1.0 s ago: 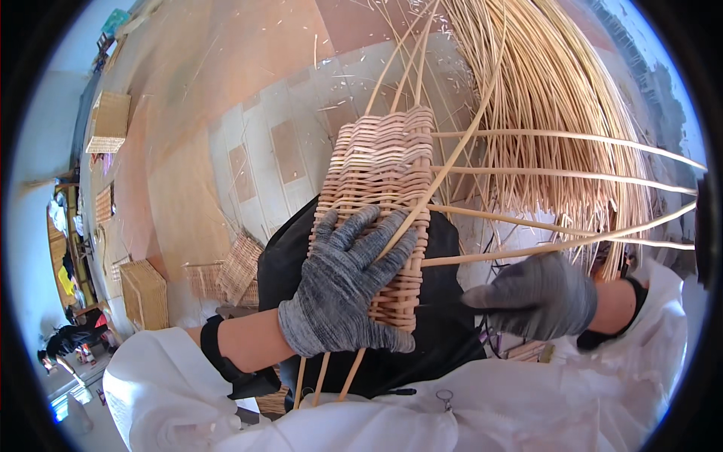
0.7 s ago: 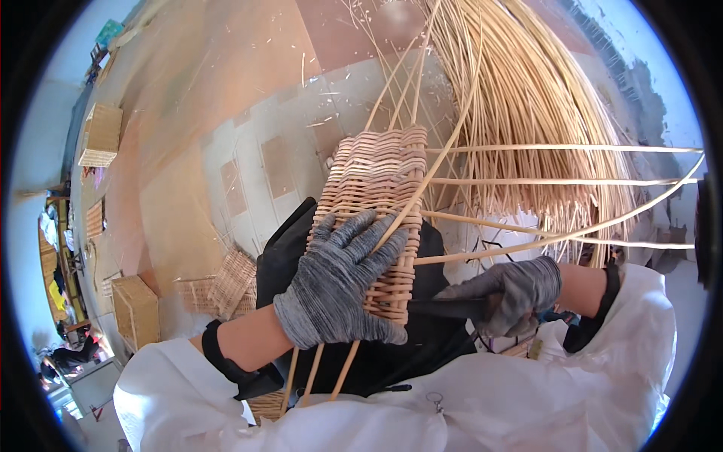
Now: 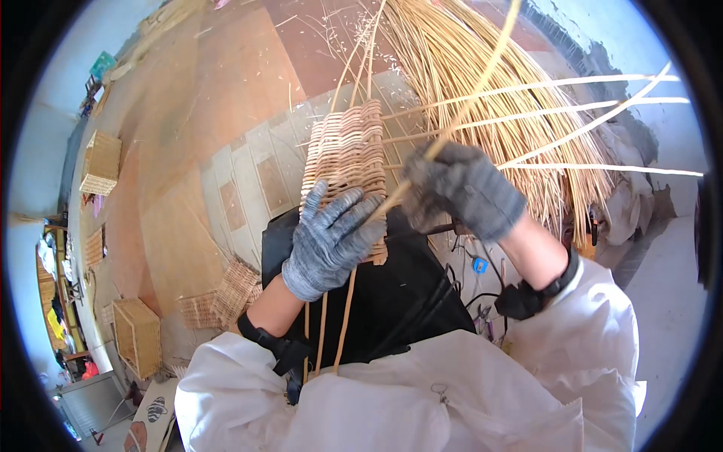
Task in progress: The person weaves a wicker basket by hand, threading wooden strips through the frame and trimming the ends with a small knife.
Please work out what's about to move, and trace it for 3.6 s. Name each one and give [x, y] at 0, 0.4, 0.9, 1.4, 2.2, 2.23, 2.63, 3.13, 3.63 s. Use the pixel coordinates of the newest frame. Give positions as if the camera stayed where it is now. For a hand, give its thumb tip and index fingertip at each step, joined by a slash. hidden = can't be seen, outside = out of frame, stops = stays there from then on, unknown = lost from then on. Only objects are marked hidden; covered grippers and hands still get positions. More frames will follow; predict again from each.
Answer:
woven wicker basket base with spokes: [345, 181] [348, 189] [348, 189] [348, 185] [359, 179] [358, 180] [347, 182] [350, 187] [335, 183]
single wicker strip: [463, 113] [544, 255] [521, 241] [508, 236] [491, 291] [489, 289] [478, 264] [548, 274] [556, 220]
metal awl with wooden handle: [443, 227] [458, 229] [454, 226] [441, 231] [486, 252] [485, 252] [474, 233] hidden hidden
left hand: [372, 249]/[386, 215] [376, 281]/[381, 206] [378, 281]/[386, 208] [384, 282]/[389, 217] [392, 282]/[406, 226] [391, 282]/[404, 226] [391, 280]/[395, 221] [390, 282]/[395, 229] [382, 269]/[384, 209]
right hand: [420, 172]/[408, 171] [524, 251]/[521, 250] [498, 251]/[509, 244] [466, 247]/[480, 235] [534, 318]/[517, 312] [532, 315]/[515, 309] [527, 296]/[504, 293] [460, 273]/[459, 260] [419, 350]/[417, 324]

